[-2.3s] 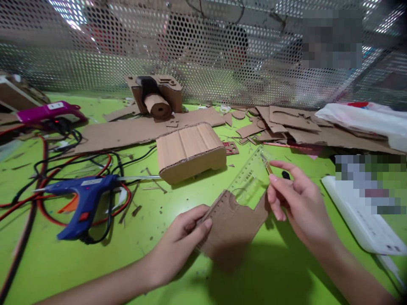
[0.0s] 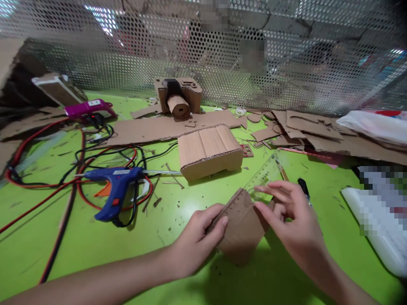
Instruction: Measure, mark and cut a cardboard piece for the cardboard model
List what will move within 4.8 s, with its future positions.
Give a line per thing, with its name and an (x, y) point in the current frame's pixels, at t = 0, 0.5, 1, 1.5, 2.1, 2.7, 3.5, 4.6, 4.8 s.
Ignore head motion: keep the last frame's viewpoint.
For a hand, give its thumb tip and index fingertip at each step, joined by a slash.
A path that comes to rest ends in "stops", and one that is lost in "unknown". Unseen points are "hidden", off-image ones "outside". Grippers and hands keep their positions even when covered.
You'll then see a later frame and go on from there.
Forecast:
flat notched cardboard piece: (242, 229) (240, 229) (243, 227) (244, 227) (243, 226) (244, 227) (236, 236) (241, 227) (241, 234)
clear plastic ruler: (247, 198) (247, 200) (248, 198) (252, 196) (254, 198) (258, 197) (244, 205) (281, 181) (281, 181)
left hand: (231, 215)/(222, 231) (238, 236)/(240, 217) (236, 233)/(241, 213) (238, 233)/(238, 225) (241, 234)/(238, 229) (237, 241)/(241, 233) (230, 215)/(223, 224) (237, 232)/(233, 236) (239, 239)/(235, 245)
right hand: (256, 200)/(265, 190) (249, 202)/(265, 207) (252, 200)/(268, 208) (252, 202)/(268, 211) (253, 204)/(266, 214) (254, 208)/(271, 220) (243, 217)/(254, 230) (234, 235)/(231, 229) (235, 233)/(235, 246)

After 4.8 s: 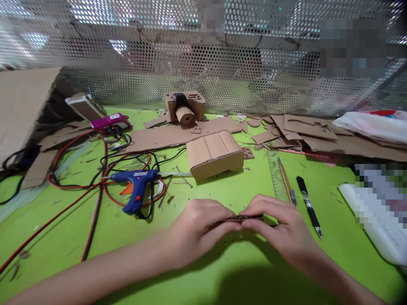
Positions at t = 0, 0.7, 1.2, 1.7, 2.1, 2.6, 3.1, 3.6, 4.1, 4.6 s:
flat notched cardboard piece: (243, 219) (236, 230) (237, 248) (242, 300) (229, 249) (223, 224) (239, 227) (239, 245) (240, 244) (242, 228)
clear plastic ruler: (276, 176) (276, 176) (276, 176) (276, 176) (276, 176) (278, 172) (278, 168) (250, 215) (244, 216) (261, 199)
left hand: (241, 223)/(239, 229) (251, 230)/(227, 242) (247, 227)/(233, 237) (241, 302)/outside (221, 219)/(205, 241) (226, 293)/(233, 243) outside/(242, 249) (224, 289)/(234, 264) (235, 287)/(240, 259) (225, 249)/(235, 241)
right hand: (238, 218)/(238, 228) (239, 221)/(243, 236) (239, 220)/(246, 234) (244, 289)/(248, 304) (251, 199)/(250, 207) (271, 176)/(273, 169) (276, 151)/(278, 148) (248, 226)/(243, 215) (248, 224)/(236, 214) (257, 206)/(247, 198)

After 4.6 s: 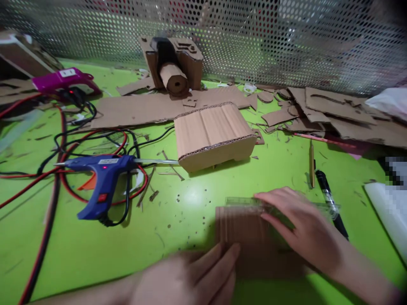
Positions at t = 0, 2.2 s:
flat notched cardboard piece: (248, 241) (239, 233)
clear plastic ruler: (280, 208) (280, 220)
left hand: (226, 280)/(237, 255) outside/(231, 290)
right hand: (266, 208)/(254, 197) (258, 209)/(243, 193)

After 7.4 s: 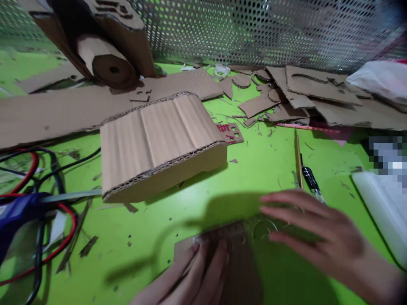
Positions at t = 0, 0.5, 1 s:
clear plastic ruler: hidden (247, 239) (251, 249)
black pen: (313, 186) (328, 206) hidden
right hand: (286, 220)/(269, 212) (315, 187)/(329, 197) (350, 182)/(319, 214)

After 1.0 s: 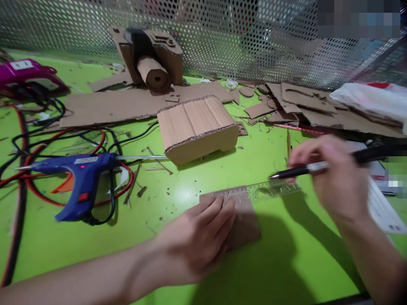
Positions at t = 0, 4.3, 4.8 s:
flat notched cardboard piece: (238, 224) (235, 222) (222, 219)
clear plastic ruler: (253, 194) (250, 208) (270, 227)
black pen: (331, 164) (276, 188) (301, 232)
left hand: (229, 238)/(235, 209) (220, 235)/(234, 227) unknown
right hand: (308, 141)/(293, 162) (251, 187)/(241, 182) (281, 233)/(272, 223)

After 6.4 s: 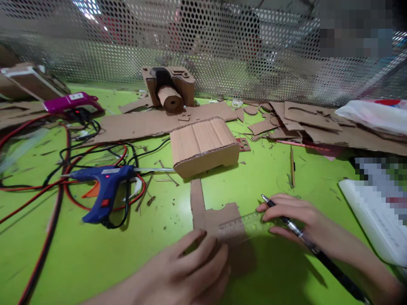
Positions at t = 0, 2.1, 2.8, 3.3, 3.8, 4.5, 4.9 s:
flat notched cardboard piece: (226, 239) (223, 247) stops
clear plastic ruler: (259, 223) (261, 206) (242, 213) (249, 223) (246, 227) stops
black pen: (312, 247) (289, 209) (277, 246) (273, 233) (273, 234) (270, 237) (270, 236)
box-shaped cardboard model: (204, 147) (204, 147) (225, 183) (227, 193) stops
left hand: (216, 284)/(223, 265) (189, 176)/(188, 138) (212, 222)/(184, 175) (183, 248)/(200, 214) (180, 246)/(197, 220) (183, 244)/(200, 219) (183, 243)/(201, 218)
right hand: (270, 228)/(264, 227) (271, 212)/(264, 202) (257, 226)/(247, 222) (273, 242)/(249, 232) (285, 249)/(249, 239) (282, 248)/(250, 240) (282, 248)/(251, 240)

